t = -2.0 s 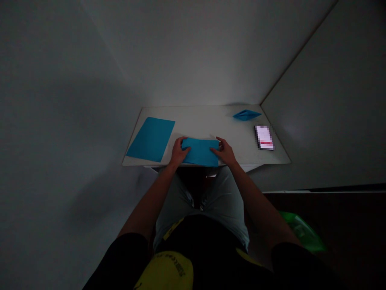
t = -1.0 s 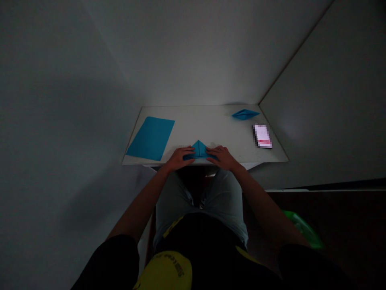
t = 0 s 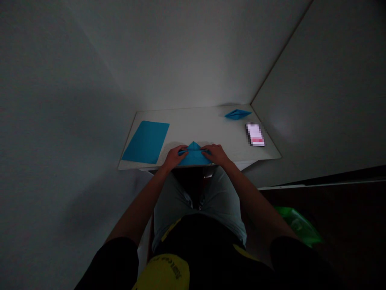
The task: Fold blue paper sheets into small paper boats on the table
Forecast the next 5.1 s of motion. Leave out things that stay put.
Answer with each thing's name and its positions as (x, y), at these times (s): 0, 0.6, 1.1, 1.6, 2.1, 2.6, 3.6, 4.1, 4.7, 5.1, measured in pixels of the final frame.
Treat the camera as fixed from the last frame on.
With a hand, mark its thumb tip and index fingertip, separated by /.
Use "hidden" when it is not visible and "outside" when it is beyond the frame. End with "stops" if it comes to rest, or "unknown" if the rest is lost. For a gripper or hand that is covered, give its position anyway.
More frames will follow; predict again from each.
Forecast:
blue paper sheet: (194, 155) (195, 156) (195, 148) (196, 152) (197, 156) (198, 161) (200, 164) (200, 165) (199, 142) (199, 144)
left hand: (187, 152)/(188, 147) (187, 167)/(188, 156) (182, 147)/(180, 149) (184, 150)/(183, 144) (185, 166)/(187, 154) (184, 161)/(186, 158) (185, 161)/(184, 158) (185, 168)/(187, 164) (187, 148)/(186, 147) (188, 149)/(186, 149)
right hand: (202, 152)/(199, 149) (203, 167)/(199, 155) (209, 147)/(208, 146) (207, 147)/(206, 140) (210, 165)/(206, 152) (212, 159)/(209, 157) (213, 157)/(211, 156) (214, 164)/(212, 159) (214, 144)/(214, 144) (211, 148)/(212, 143)

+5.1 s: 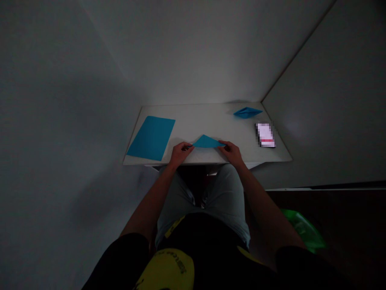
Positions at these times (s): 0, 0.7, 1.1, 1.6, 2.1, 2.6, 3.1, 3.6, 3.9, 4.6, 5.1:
blue paper sheet: (206, 143) (205, 144) (204, 143) (202, 146) (203, 152) (204, 156) (204, 148) (204, 149) (202, 142) (203, 148) (204, 149)
left hand: (194, 147)/(192, 147) (192, 145)/(189, 148) (196, 151)/(194, 152) (195, 152)/(197, 146) (196, 149)/(197, 142) (199, 165)/(203, 152) (197, 149)/(200, 146) (197, 152)/(200, 149) (198, 146)/(196, 139) (204, 155)/(202, 143) (205, 157)/(203, 145)
right hand: (218, 147)/(218, 142) (216, 147)/(217, 142) (213, 145)/(211, 141) (209, 152)/(206, 147) (210, 148)/(207, 144) (208, 166)/(205, 151) (210, 148)/(208, 147) (212, 145)/(209, 145) (206, 145)/(208, 144) (199, 150)/(200, 143) (202, 153)/(200, 143)

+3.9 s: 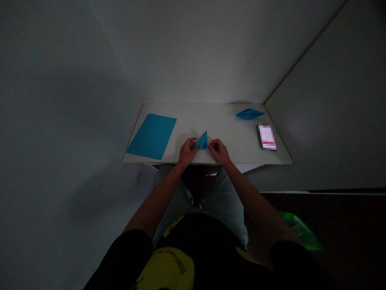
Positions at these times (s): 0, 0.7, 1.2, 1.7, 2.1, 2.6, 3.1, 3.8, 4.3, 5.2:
blue paper sheet: (203, 142) (204, 148) (205, 149) (203, 148) (202, 147) (201, 144) (202, 146) (202, 141) (201, 145) (198, 149)
left hand: (198, 146)/(197, 139) (204, 155)/(203, 143) (205, 157)/(204, 145) (205, 155)/(204, 143) (199, 152)/(200, 139) (196, 147)/(199, 138) (199, 147)/(198, 141) (189, 137)/(189, 143) (197, 143)/(193, 140) (186, 136)/(188, 144)
right hand: (207, 146)/(209, 144) (200, 150)/(201, 143) (202, 153)/(201, 143) (202, 153)/(202, 140) (204, 150)/(203, 139) (206, 147)/(204, 139) (204, 146)/(205, 140) (215, 139)/(215, 140) (209, 143)/(214, 140) (206, 161)/(204, 158)

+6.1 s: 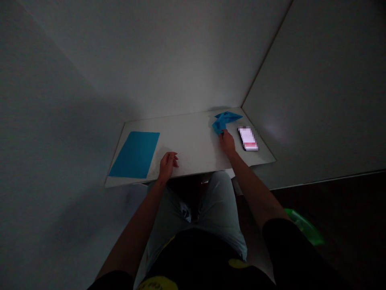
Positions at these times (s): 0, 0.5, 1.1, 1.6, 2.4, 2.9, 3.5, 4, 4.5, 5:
blue paper sheet: (136, 155) (136, 155) (169, 157) (183, 155) (182, 157) (185, 164) (185, 159) (185, 166) stops
left hand: (173, 152)/(176, 155) (165, 156)/(163, 154) (172, 179)/(178, 172) (169, 167)/(155, 150) (184, 176)/(180, 160) (171, 175)/(177, 171) (172, 153)/(173, 152) (185, 178)/(184, 164) (179, 166)/(182, 159) (175, 176)/(182, 170)
right hand: (220, 134)/(220, 130) (211, 146)/(213, 136) (192, 178)/(189, 157) (195, 158)/(198, 164) (190, 173)/(187, 158) (199, 167)/(197, 165) (197, 153)/(193, 148) (193, 177)/(189, 162) (196, 165)/(191, 159) (198, 172)/(190, 165)

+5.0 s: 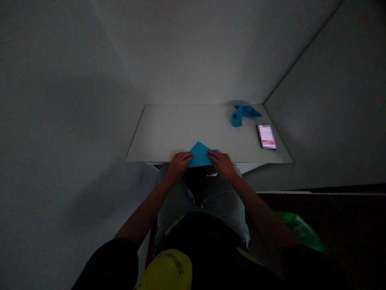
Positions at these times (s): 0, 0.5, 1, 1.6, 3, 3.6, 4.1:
blue paper sheet: (200, 155) (200, 156) (202, 150) (202, 159) (202, 158) (202, 163) (202, 141)
left hand: (189, 162)/(196, 158) (187, 158)/(190, 155) (189, 147)/(186, 139) (187, 164)/(191, 157) (189, 158)/(188, 150) (189, 166)/(192, 158) (192, 144)/(189, 143)
right hand: (211, 161)/(204, 154) (216, 157)/(211, 155) (216, 146)/(214, 135) (216, 165)/(210, 156) (215, 155)/(213, 149) (215, 164)/(212, 158) (217, 143)/(218, 142)

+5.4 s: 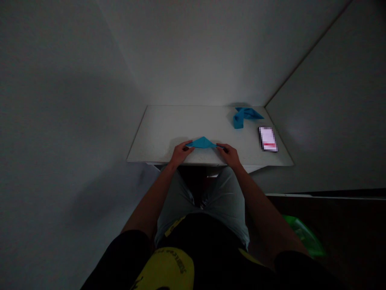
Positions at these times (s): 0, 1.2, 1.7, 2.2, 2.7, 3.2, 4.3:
blue paper sheet: (203, 143) (206, 147) (203, 149) (205, 153) (204, 157) (205, 150) (209, 147)
left hand: (194, 148)/(192, 141) (197, 150)/(195, 141) (195, 152)/(197, 145) (198, 151)/(198, 146) (200, 168)/(205, 154) (197, 146)/(200, 143) (207, 156)/(207, 146)
right hand: (217, 147)/(216, 145) (211, 148)/(213, 142) (211, 154)/(206, 148) (213, 150)/(211, 145) (208, 168)/(207, 153) (214, 146)/(212, 145) (205, 150)/(206, 143)

